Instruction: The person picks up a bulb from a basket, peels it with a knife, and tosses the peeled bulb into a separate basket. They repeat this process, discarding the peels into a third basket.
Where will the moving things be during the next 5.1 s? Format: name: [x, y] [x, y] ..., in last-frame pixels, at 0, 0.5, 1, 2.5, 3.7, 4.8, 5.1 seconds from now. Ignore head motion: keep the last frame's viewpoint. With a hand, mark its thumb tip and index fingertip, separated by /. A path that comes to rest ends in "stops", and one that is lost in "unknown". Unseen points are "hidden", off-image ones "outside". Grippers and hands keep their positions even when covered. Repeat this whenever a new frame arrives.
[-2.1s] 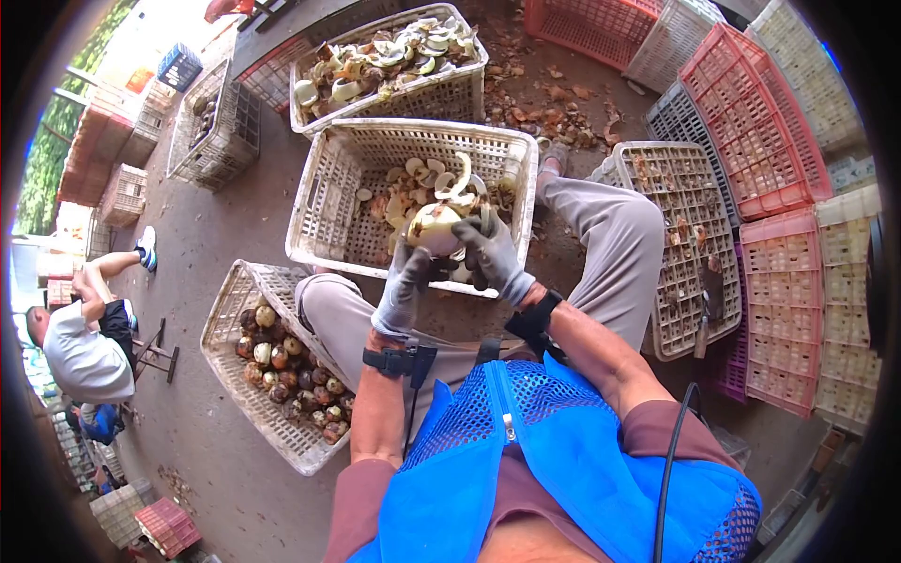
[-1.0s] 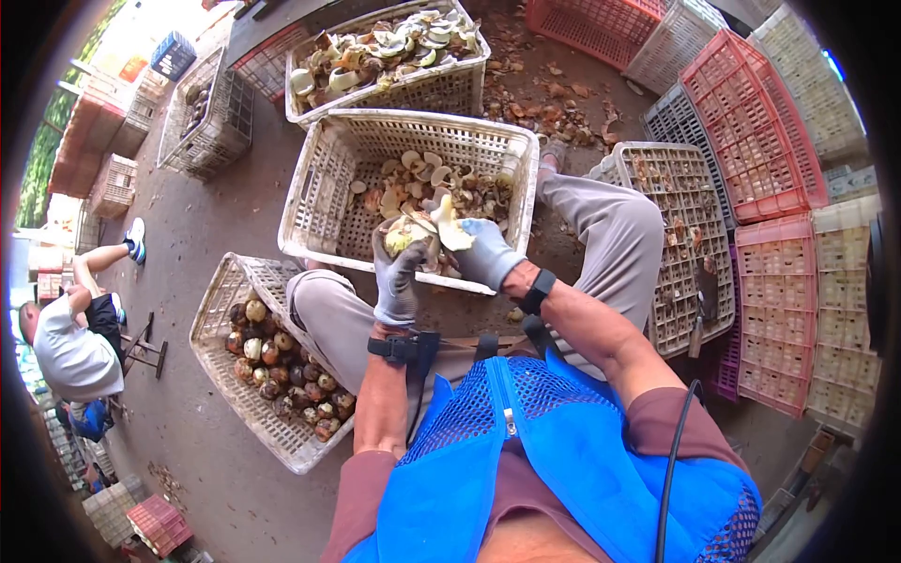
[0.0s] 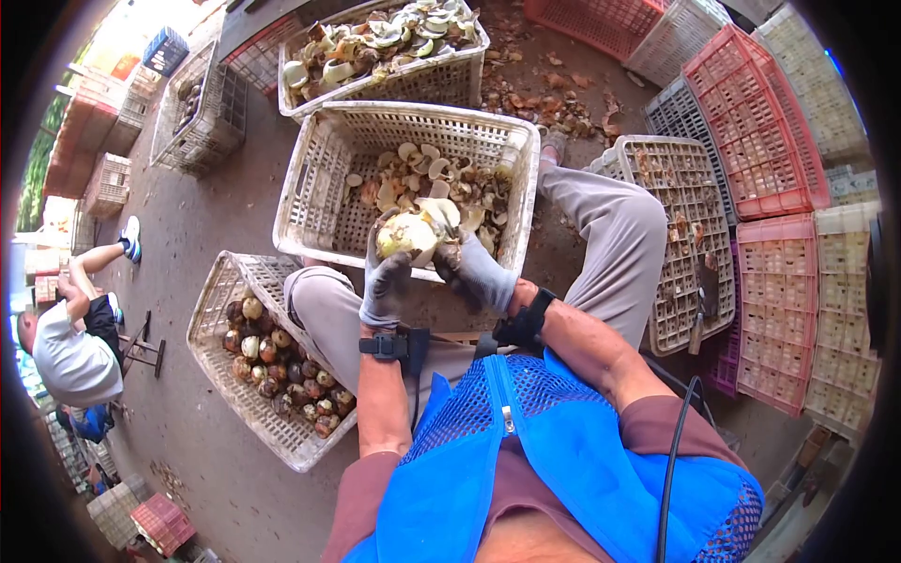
small curved knife: [442, 225] [454, 200] [435, 182] [453, 198] [437, 236] [439, 187] [435, 216]
pale onion bulb: [405, 239] [413, 243] [422, 239] [443, 255] [420, 233] [399, 236] [420, 239]
left hand: [403, 257]/[393, 212] [399, 259]/[404, 216] [394, 237]/[412, 222] [430, 247]/[434, 217] [410, 240]/[407, 211] [379, 240]/[387, 210] [404, 241]/[411, 210]
right hand: [433, 251]/[429, 250] [437, 229]/[445, 248] [430, 206]/[434, 188] [455, 221]/[443, 213] [458, 232]/[432, 194] [436, 224]/[442, 206] [418, 243]/[427, 231]

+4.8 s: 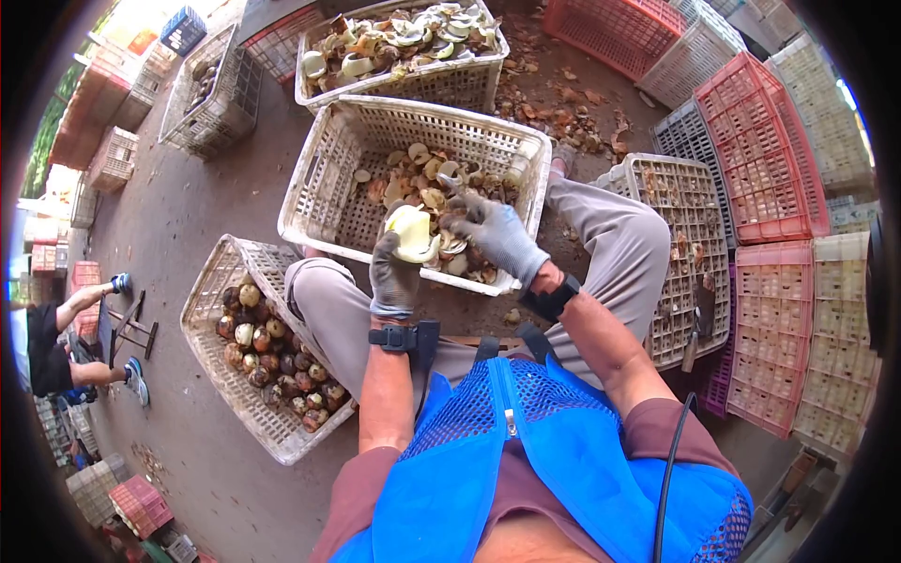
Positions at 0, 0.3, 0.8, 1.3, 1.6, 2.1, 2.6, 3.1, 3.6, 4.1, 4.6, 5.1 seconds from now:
small curved knife: [453, 187] [447, 215] [500, 196] [491, 204] [477, 195] [459, 251] [448, 250] [466, 243] [475, 201] [436, 226] [442, 218] [446, 212]
pale onion bulb: [410, 232] [430, 237] [463, 215] [467, 223] [444, 233] [441, 237] [437, 239] [440, 244] [432, 239] [446, 244] [817, 137] hidden
left hand: [390, 235]/[400, 205] [415, 238]/[423, 208] [388, 221]/[366, 215] [432, 249]/[450, 207] [429, 247]/[436, 210] [447, 258]/[438, 218] [439, 256]/[438, 220] [450, 257]/[443, 223] [417, 247]/[435, 217] [418, 245]/[444, 233] [422, 238]/[442, 226] [240, 288]/[255, 256]
right hand: [448, 223]/[454, 207] [428, 241]/[437, 230] [487, 235]/[465, 219] [462, 249]/[475, 203] [461, 247]/[476, 182] [475, 245]/[460, 196] [468, 239]/[450, 197] [477, 239]/[457, 194] [490, 218]/[484, 192] [457, 273]/[449, 233] [801, 132]/[828, 133] [730, 154]/[727, 134]

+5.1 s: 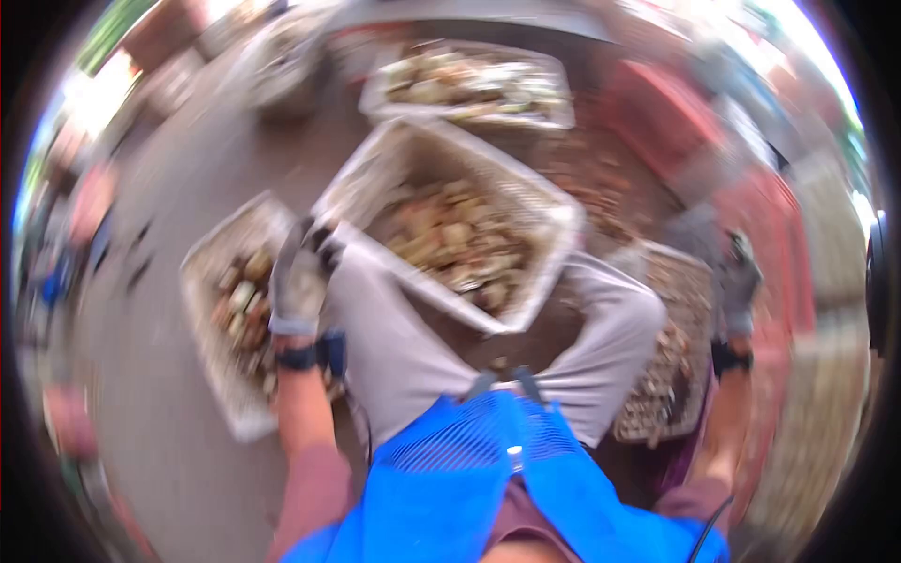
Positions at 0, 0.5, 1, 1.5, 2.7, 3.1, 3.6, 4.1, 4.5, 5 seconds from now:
small curved knife: [480, 246] [480, 245] [444, 270] [453, 280] [466, 296] [446, 295] [455, 287] [469, 275] [466, 261] [498, 271]
brown-skinned onion bulb: hidden [229, 347] [228, 342] [249, 336] [441, 266] [443, 276] [450, 281] [452, 277] [450, 276] [456, 281]
left hand: [291, 238]/[314, 217] [203, 386]/[208, 379] [235, 353]/[221, 339] [252, 334]/[248, 334] [451, 297]/[429, 233] [451, 309]/[428, 248] [458, 301]/[448, 254] [442, 288]/[450, 256] [430, 284]/[446, 259] [433, 301]/[441, 277]
right hand: [730, 252]/[731, 235] [483, 241]/[481, 236] [451, 283]/[448, 269] [455, 292]/[455, 280] [480, 301]/[489, 237] [463, 296]/[467, 239] [473, 285]/[474, 238] [476, 278]/[469, 238] [461, 280]/[454, 249] [477, 292]/[471, 261]

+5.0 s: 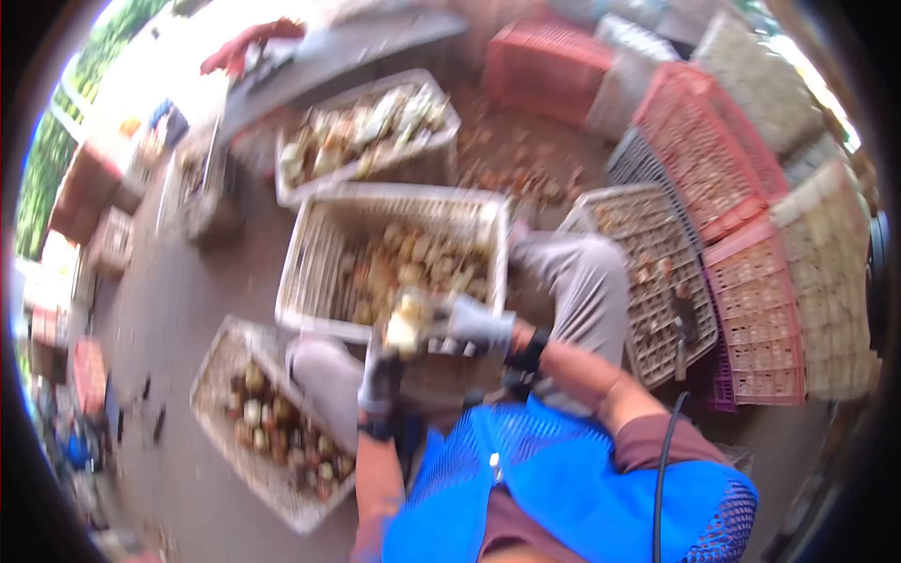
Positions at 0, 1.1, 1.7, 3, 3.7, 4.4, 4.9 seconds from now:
small curved knife: [434, 303] [415, 263] [417, 282] [401, 336] [397, 311] [413, 324] [411, 319]
brown-skinned onion bulb: [405, 327] [377, 311] [383, 307] [379, 330] [391, 330] stops
left hand: [394, 353]/[396, 327] [372, 322]/[369, 303] [376, 317]/[367, 293] [396, 350]/[377, 306] [397, 340]/[377, 304] [399, 342]/[387, 312] [392, 342]/[386, 314]
right hand: [423, 330]/[407, 304] [414, 273]/[416, 259] [406, 299]/[400, 300] [419, 329]/[393, 292] [421, 324]/[397, 296] [426, 338]/[401, 295] [421, 318]/[397, 290]

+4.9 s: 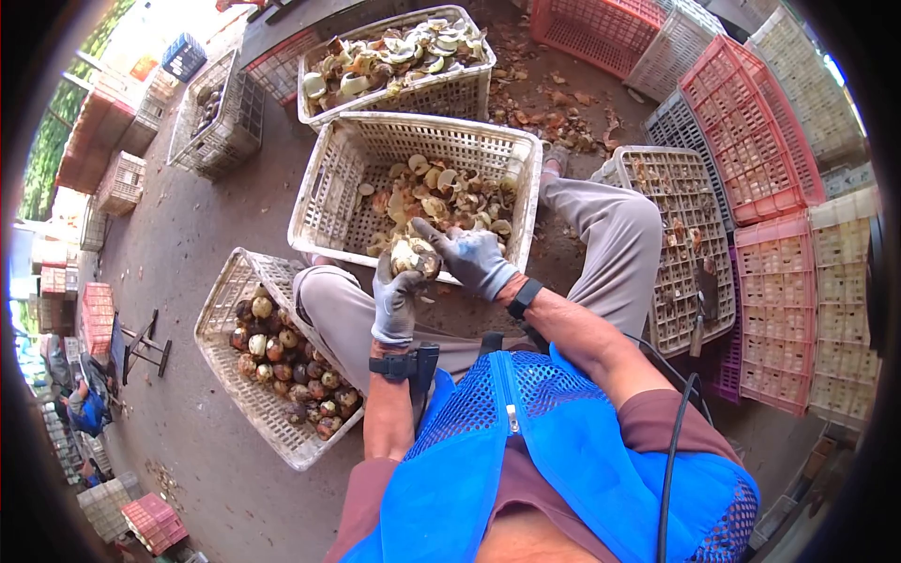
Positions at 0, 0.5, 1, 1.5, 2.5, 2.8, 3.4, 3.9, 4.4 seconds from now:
small curved knife: [434, 249] [437, 227] [461, 183] [441, 220] [456, 203] [451, 198] [490, 160] [437, 249] [432, 258]
brown-skinned onion bulb: [412, 259] [412, 249] [402, 242] [393, 224] [413, 227] [427, 241] [411, 240] [401, 237] [408, 238]
left hand: [411, 273]/[407, 242] [402, 259]/[401, 230] [401, 252]/[394, 218] [398, 230]/[380, 212] [416, 240]/[402, 217] [445, 256]/[423, 220] [394, 240]/[406, 225] [378, 233]/[394, 220] [389, 238]/[404, 222]
right hand: [444, 250]/[422, 217] [439, 250]/[423, 240] [451, 216]/[447, 211] [446, 251]/[439, 205] [439, 217]/[432, 230] [446, 219]/[439, 226] [477, 180]/[468, 160] [455, 256]/[444, 212] [453, 266]/[436, 222]

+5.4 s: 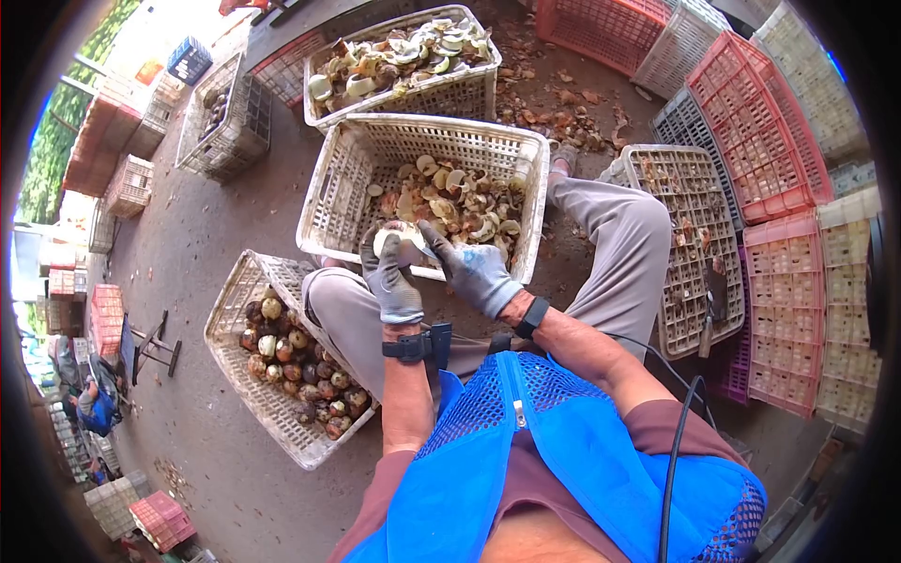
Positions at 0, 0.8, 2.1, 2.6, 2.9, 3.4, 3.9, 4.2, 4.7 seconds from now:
small curved knife: [427, 255] [453, 212] [461, 205] [479, 211] [591, 163] [751, 111] [487, 180] [437, 220] [417, 233]
brown-skinned onion bulb: [398, 242] [399, 237] [397, 249] [459, 242] [803, 162] hidden hidden hidden hidden
left hand: [391, 239]/[382, 228] [379, 236]/[384, 217] [375, 247]/[394, 233] [443, 261]/[454, 245] [424, 247]/[442, 241] [372, 251]/[389, 229] [250, 408]/[253, 402] [268, 403]/[269, 398] [316, 384]/[310, 376]
right hand: [448, 261]/[425, 221] [447, 236]/[438, 220] [466, 219]/[467, 206] [459, 246]/[458, 227] [780, 162]/[824, 154] [736, 124]/[732, 118] [483, 193]/[470, 191] [432, 243]/[429, 235] [419, 261]/[420, 253]

